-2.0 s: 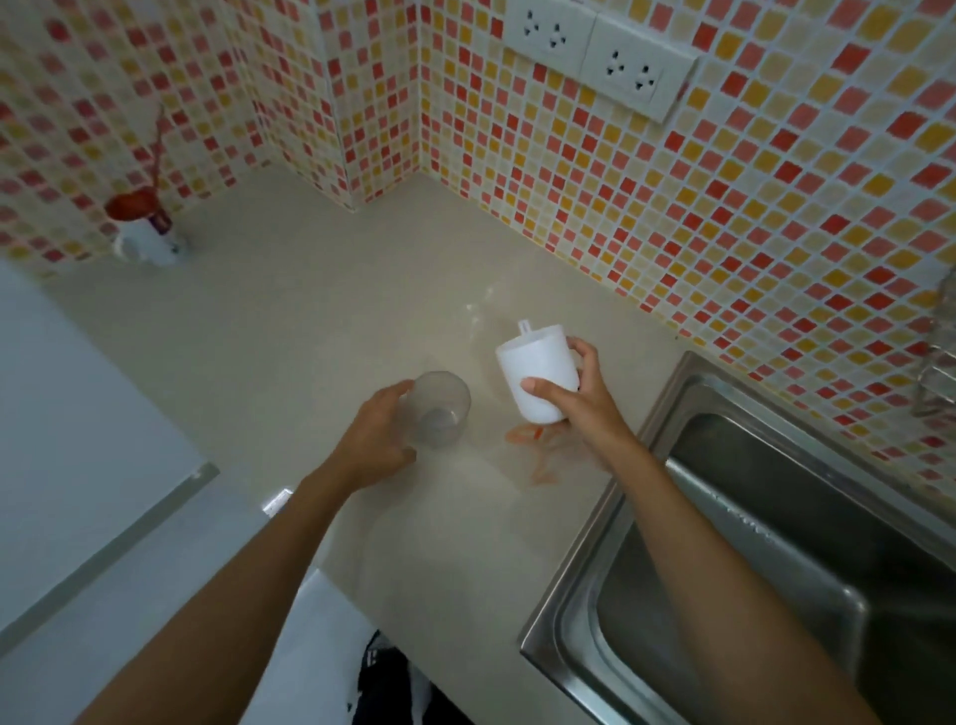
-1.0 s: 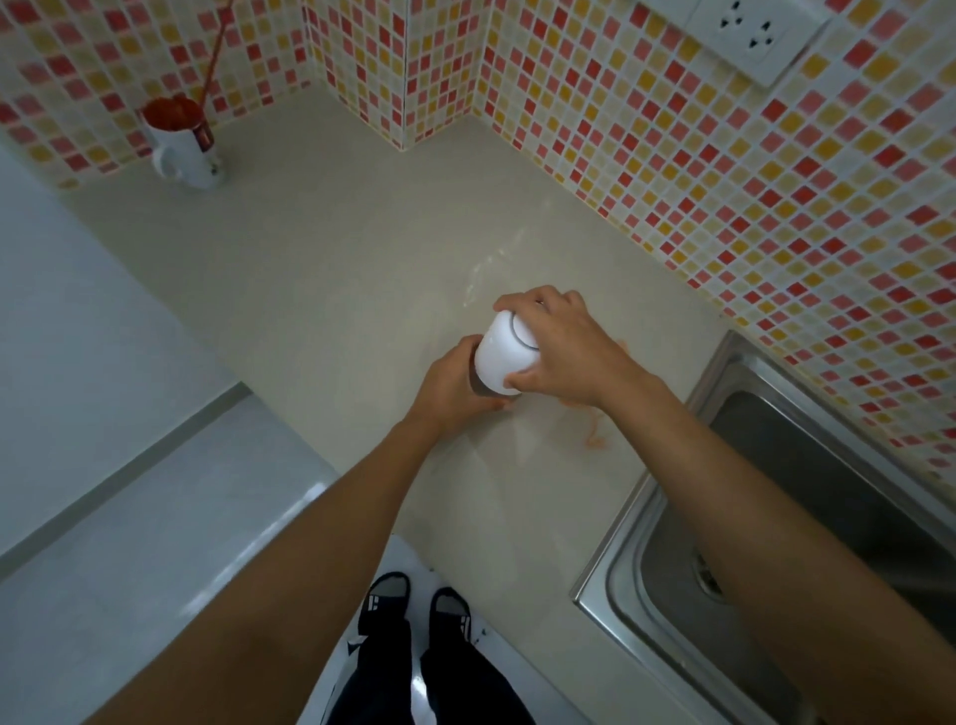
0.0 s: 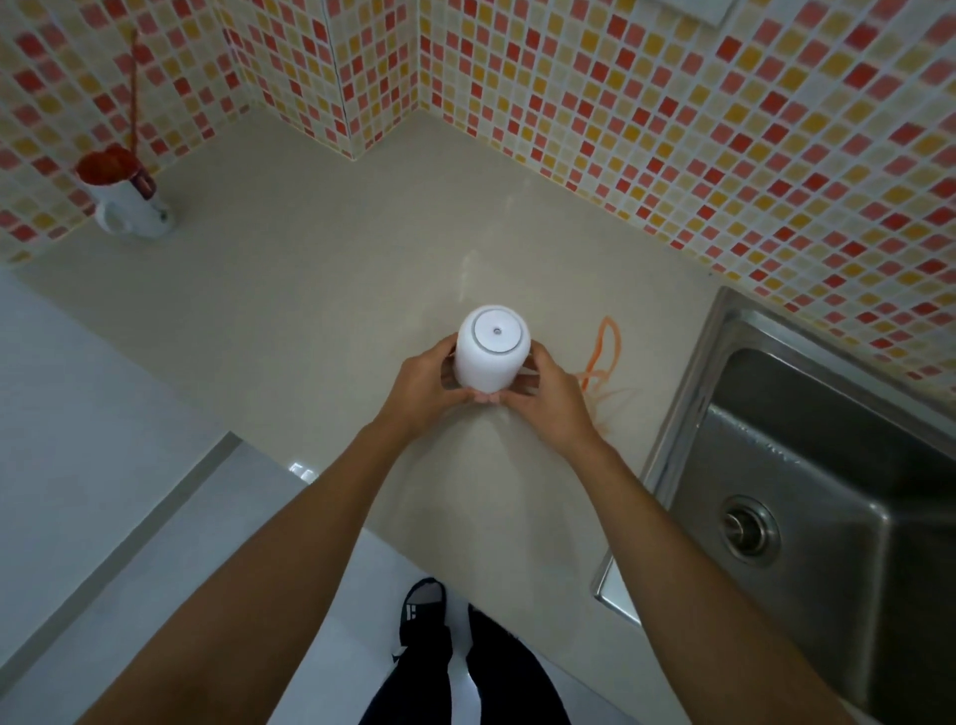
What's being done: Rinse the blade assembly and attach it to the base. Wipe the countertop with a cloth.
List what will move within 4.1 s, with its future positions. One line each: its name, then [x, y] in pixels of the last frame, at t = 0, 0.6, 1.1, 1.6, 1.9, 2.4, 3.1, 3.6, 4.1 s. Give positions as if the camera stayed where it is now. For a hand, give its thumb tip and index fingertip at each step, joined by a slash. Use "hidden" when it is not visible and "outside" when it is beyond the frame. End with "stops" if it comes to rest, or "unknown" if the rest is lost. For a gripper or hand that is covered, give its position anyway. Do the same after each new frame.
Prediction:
white cylindrical appliance body: [491, 350] [481, 347] [481, 347] [481, 347] [481, 347] [481, 347] [481, 348] [482, 348] [497, 321]
black cloth: hidden outside outside outside outside outside [814, 369] [619, 388] [587, 373]
left hand: [487, 399]/[468, 337] [432, 338]/[429, 299] outside outside outside outside [662, 302]/[660, 254] [540, 406]/[467, 332] [543, 351]/[492, 291]
right hand: [491, 399]/[511, 346] [575, 375]/[564, 361] outside outside outside outside [865, 365]/[827, 345] [631, 421]/[616, 369] [565, 396]/[565, 361]

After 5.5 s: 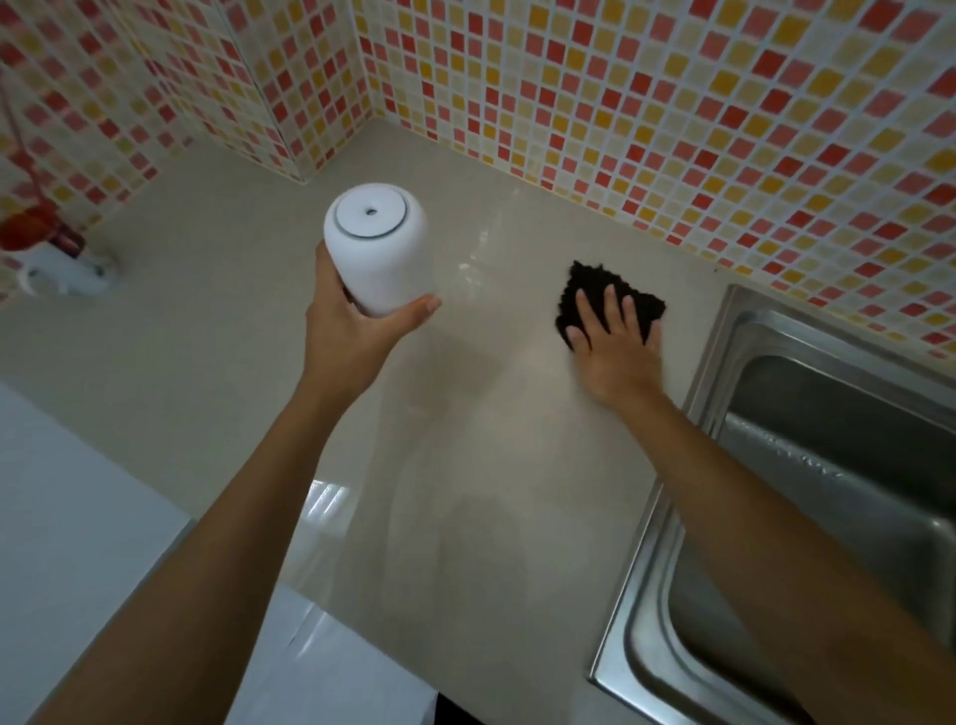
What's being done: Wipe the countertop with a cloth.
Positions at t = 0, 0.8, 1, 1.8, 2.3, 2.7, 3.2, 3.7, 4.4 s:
white cylindrical appliance body: [378, 248] [343, 267] [378, 255] [443, 233] [500, 227] [502, 236] [424, 233] [455, 256] [474, 238]
black cloth: [606, 306] [566, 383] [497, 418] [597, 322] [655, 372] [587, 479] [597, 323] [556, 303] [550, 305]
left hand: [434, 298]/[353, 220] [399, 317]/[309, 239] [431, 304]/[346, 222] [496, 281]/[417, 202] [558, 280]/[483, 198] [557, 292]/[482, 209] [482, 287]/[400, 212] [492, 304]/[429, 225] [517, 280]/[448, 212]
right hand: [575, 328]/[584, 297] [534, 422]/[539, 380] [486, 459]/[473, 418] [561, 345]/[577, 308] [613, 376]/[659, 351] [547, 520]/[559, 465] [559, 346]/[571, 310] [518, 329]/[527, 296] [514, 335]/[521, 300]

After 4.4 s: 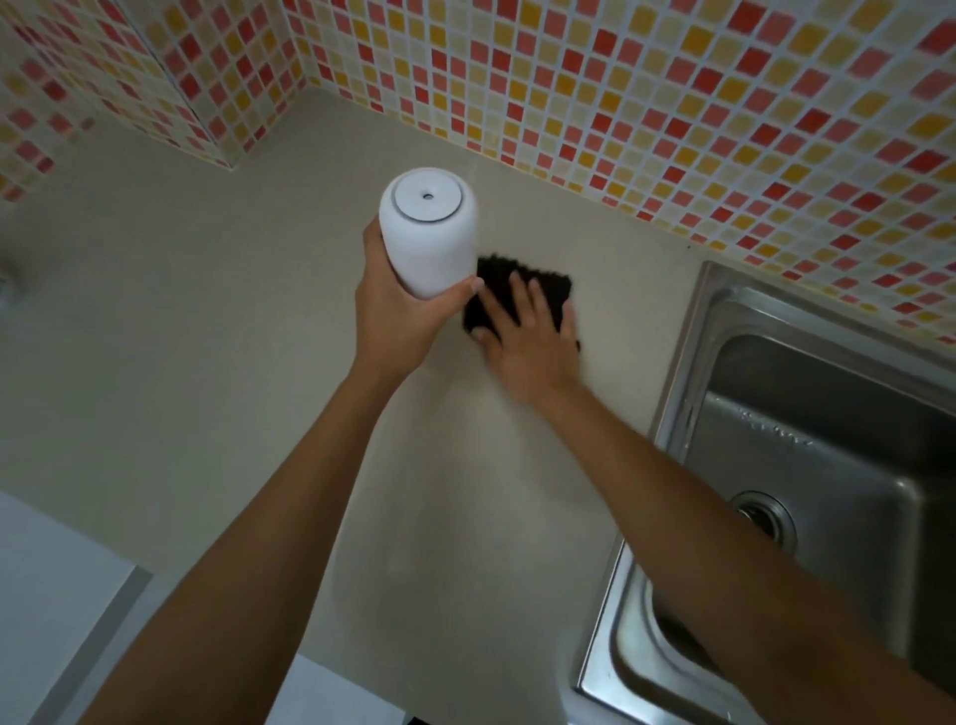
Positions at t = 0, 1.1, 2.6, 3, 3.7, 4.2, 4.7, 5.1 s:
white cylindrical appliance body: [429, 230] [495, 316] [482, 375] stops
black cloth: [518, 296] [609, 349] [683, 441] [951, 534] outside outside outside outside
left hand: [479, 279]/[396, 204] [533, 367]/[469, 289] [631, 472]/[636, 378] outside outside unknown
right hand: [481, 332]/[487, 292] [577, 379]/[588, 340] [710, 403]/[696, 410] outside outside outside unknown

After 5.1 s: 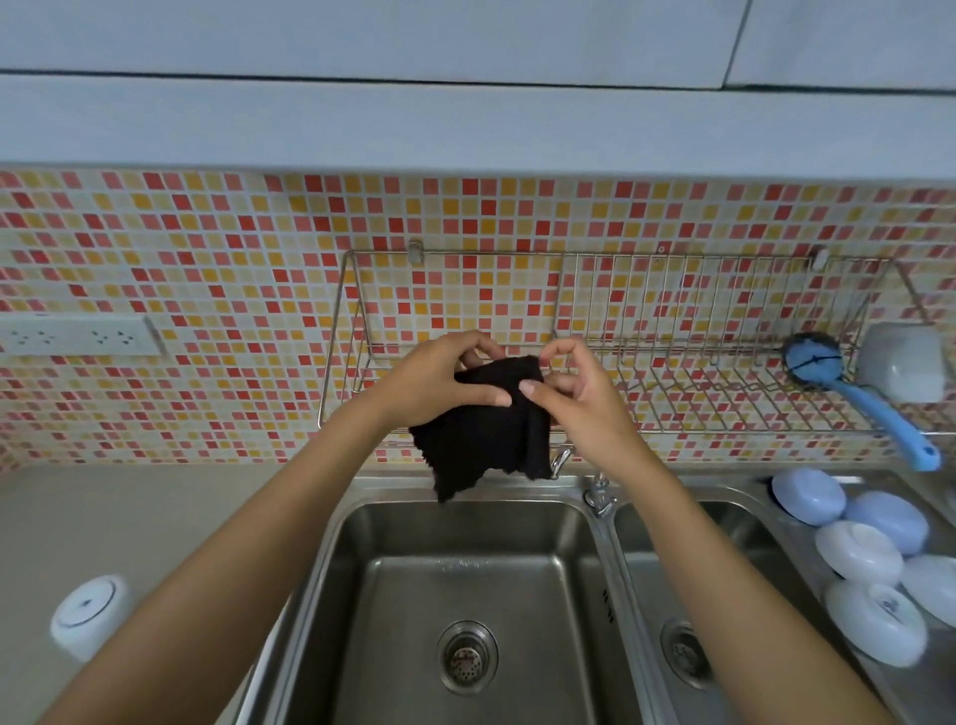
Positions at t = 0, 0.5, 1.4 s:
black cloth: [485, 428] [518, 399] [498, 403]
left hand: [509, 394]/[505, 362] [489, 353]/[486, 350] [459, 411]/[434, 365]
right hand: [521, 383]/[534, 364] [552, 362]/[544, 358] [501, 390]/[503, 376]

